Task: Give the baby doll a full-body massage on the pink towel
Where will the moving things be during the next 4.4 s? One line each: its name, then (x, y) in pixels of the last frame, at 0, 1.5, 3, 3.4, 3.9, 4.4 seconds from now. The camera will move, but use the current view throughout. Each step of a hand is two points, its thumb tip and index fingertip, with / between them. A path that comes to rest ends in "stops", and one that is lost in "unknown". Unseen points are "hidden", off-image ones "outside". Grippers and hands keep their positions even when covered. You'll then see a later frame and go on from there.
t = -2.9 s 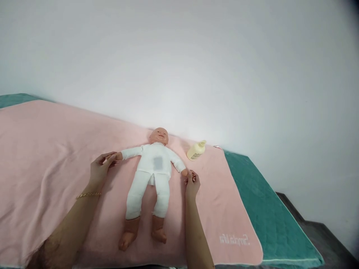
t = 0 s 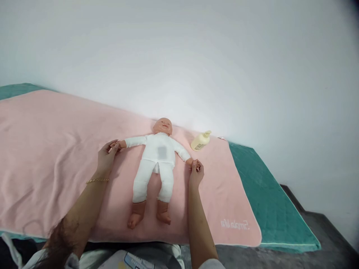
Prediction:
left hand: (119, 144)/(118, 141) (114, 166)/(104, 159) (129, 219)/(124, 207) (119, 210)/(125, 205) (125, 208)/(120, 202) (140, 191)/(132, 176)
right hand: (195, 161)/(196, 161) (197, 161)/(199, 161) (194, 164)/(198, 161) (194, 163)/(199, 160) (195, 163)/(196, 160) (180, 157)/(181, 149)

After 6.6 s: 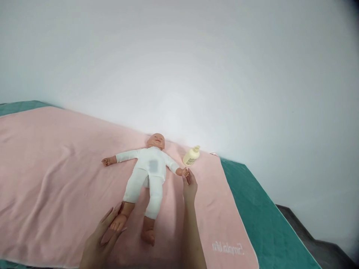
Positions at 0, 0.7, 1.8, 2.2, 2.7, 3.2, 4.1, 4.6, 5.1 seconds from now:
right hand: (184, 174)/(187, 169) (156, 175)/(153, 169) (186, 182)/(185, 180) (186, 184)/(186, 179) (173, 172)/(173, 167) (158, 177)/(155, 172) (187, 181)/(183, 178) (184, 185)/(187, 177) (184, 176)/(187, 172)

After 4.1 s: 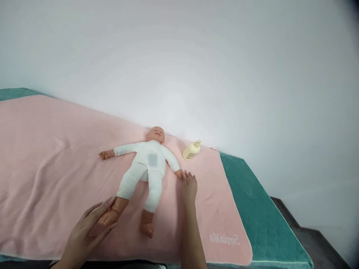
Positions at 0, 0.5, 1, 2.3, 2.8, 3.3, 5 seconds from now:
left hand: (111, 219)/(112, 198) (110, 232)/(112, 212) (116, 216)/(116, 197) (117, 208)/(117, 191) (116, 228)/(118, 209) (116, 223)/(119, 205) (117, 227)/(121, 206)
right hand: (186, 175)/(183, 172) (184, 179)/(186, 171) (184, 171)/(187, 166) (184, 169)/(185, 163) (187, 176)/(189, 170) stops

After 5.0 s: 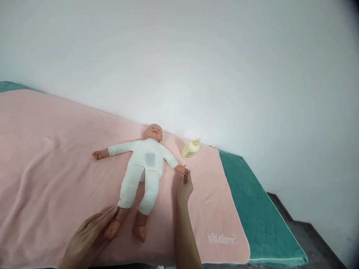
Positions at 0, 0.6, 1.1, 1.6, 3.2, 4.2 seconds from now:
left hand: (112, 231)/(115, 210) (110, 227)/(114, 210) (125, 202)/(122, 183) (131, 182)/(125, 163) unknown
right hand: (185, 173)/(187, 169) (182, 174)/(189, 169) (169, 166)/(168, 160) (154, 171)/(149, 168) (182, 172)/(182, 170) (165, 166)/(167, 160)

